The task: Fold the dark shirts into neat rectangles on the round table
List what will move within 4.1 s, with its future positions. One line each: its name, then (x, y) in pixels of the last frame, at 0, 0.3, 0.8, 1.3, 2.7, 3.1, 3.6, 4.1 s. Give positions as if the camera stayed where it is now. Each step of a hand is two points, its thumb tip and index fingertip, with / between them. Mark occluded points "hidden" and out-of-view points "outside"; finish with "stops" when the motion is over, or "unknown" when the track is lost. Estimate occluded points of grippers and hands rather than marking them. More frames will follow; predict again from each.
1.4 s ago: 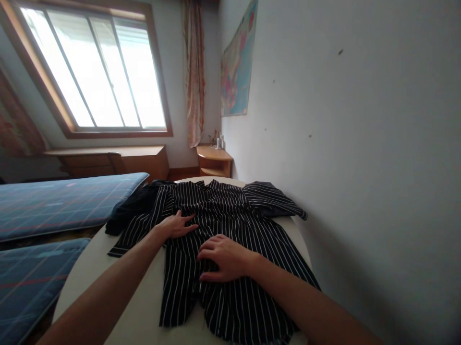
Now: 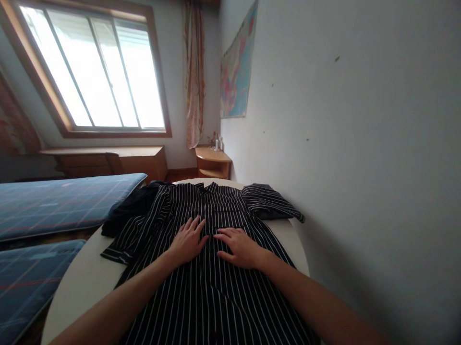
black shirt with white stripes: (209, 253) (210, 251) (210, 249) (208, 243) (207, 235) stops
left hand: (206, 236)/(204, 221) (206, 241)/(203, 228) (212, 226)/(208, 216) (211, 224)/(208, 214) (213, 227)/(215, 218) (212, 227)/(215, 218) (213, 226)/(214, 216) (208, 221)/(206, 211)
right hand: (217, 257)/(214, 238) (219, 259)/(218, 235) (216, 245)/(218, 227) (212, 204)/(216, 197) (201, 195)/(202, 195) (195, 192)/(198, 194) (203, 182)/(205, 176) (213, 192)/(217, 187)

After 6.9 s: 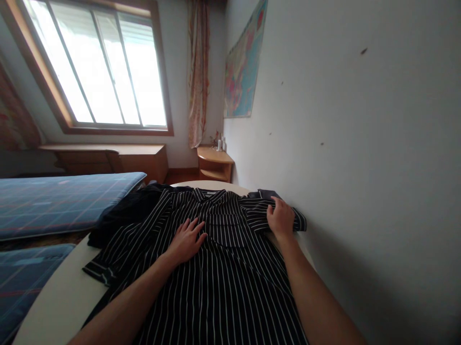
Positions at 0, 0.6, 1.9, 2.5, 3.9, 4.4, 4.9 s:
right hand: (270, 206)/(272, 199) (278, 210)/(281, 209) (300, 203)/(306, 195) (230, 230)/(227, 213) (238, 226)/(235, 222) stops

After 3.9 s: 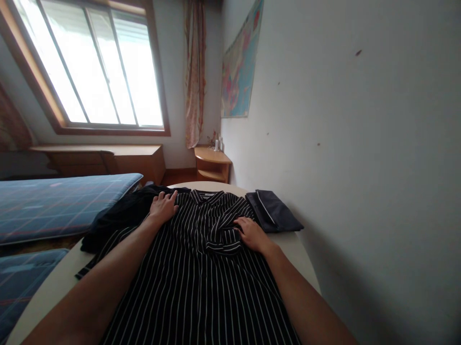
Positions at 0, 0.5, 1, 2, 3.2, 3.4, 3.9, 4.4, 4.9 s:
left hand: (177, 205)/(175, 192) (173, 203)/(175, 195) (173, 200)/(173, 199) (179, 200)/(177, 198) (218, 266)/(224, 250) (211, 252)/(216, 253) (201, 237)/(205, 241) (207, 242)/(211, 238) (197, 233)/(198, 223)
right hand: (236, 228)/(233, 223) (236, 229)/(233, 222) (236, 230)/(233, 222) (238, 232)/(233, 221) (249, 236)/(237, 226) (253, 245)/(240, 226) (254, 248)/(240, 228) (256, 239)/(253, 242) (226, 234)/(229, 221)

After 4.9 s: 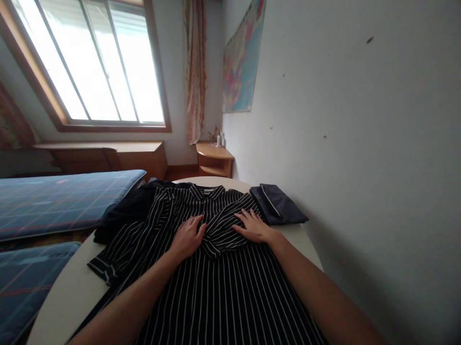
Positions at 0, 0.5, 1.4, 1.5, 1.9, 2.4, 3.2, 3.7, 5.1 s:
left hand: (205, 225)/(205, 217) (209, 232)/(211, 219) (212, 242)/(221, 228) (215, 248)/(223, 232) (214, 244)/(222, 230) (215, 256)/(224, 235) (211, 240)/(217, 221) (218, 221)/(219, 211) (211, 200)/(217, 193)
right hand: (232, 226)/(235, 214) (231, 222)/(233, 210) (265, 226)/(272, 232) (265, 226)/(269, 230) (272, 218)/(269, 218) (265, 222)/(261, 217) (221, 239)/(214, 223) (225, 243)/(224, 235) (221, 255)/(213, 238)

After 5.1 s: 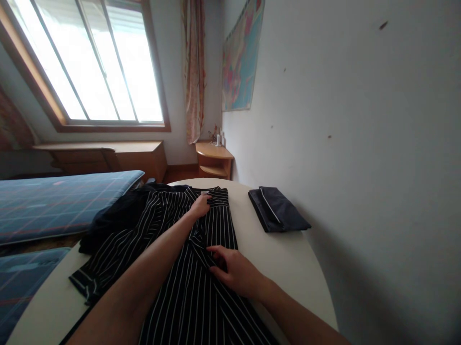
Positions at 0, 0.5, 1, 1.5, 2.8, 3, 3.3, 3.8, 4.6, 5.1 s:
black shirt with white stripes: (194, 265) (193, 265) (192, 268) (199, 261) (192, 277) (192, 276) (193, 276) (192, 278) (192, 274) (191, 270)
left hand: (207, 204)/(213, 196) (208, 209)/(212, 197) (210, 230)/(213, 217) (220, 216)/(219, 205) (239, 340)/(254, 322) (239, 326)/(251, 321) outside outside outside outside
right hand: (213, 270)/(206, 250) (213, 275)/(197, 259) (209, 288)/(206, 252) (231, 254)/(228, 252) (235, 250)/(233, 245) (235, 252)/(232, 246) (235, 252)/(233, 247) (236, 250)/(233, 246) (217, 234)/(221, 233) (219, 223)/(216, 216)

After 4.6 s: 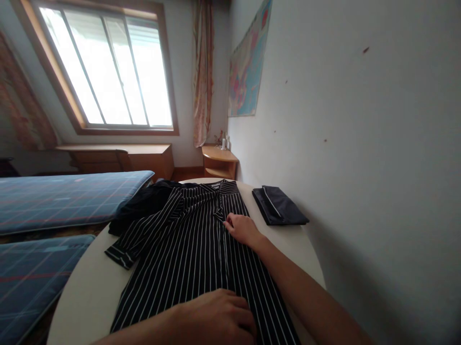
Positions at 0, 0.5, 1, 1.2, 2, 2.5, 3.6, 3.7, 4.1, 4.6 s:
black shirt with white stripes: (204, 252) (202, 251) (203, 251) (202, 250) (210, 253) (216, 253) (212, 251) (212, 249) (211, 240) (210, 241)
left hand: outside outside outside outside outside/(271, 303) (243, 278)/(251, 268) (239, 284)/(254, 276) (240, 284)/(255, 276) (243, 284)/(252, 277) (243, 285)/(252, 276)
right hand: (224, 223)/(227, 223) (226, 215)/(223, 209) (220, 208)/(221, 208) (217, 212)/(217, 211) (226, 219)/(231, 209) (229, 212)/(237, 211) (228, 202)/(233, 200) (228, 200)/(234, 197) (227, 193)/(235, 188) (229, 189)/(234, 187)

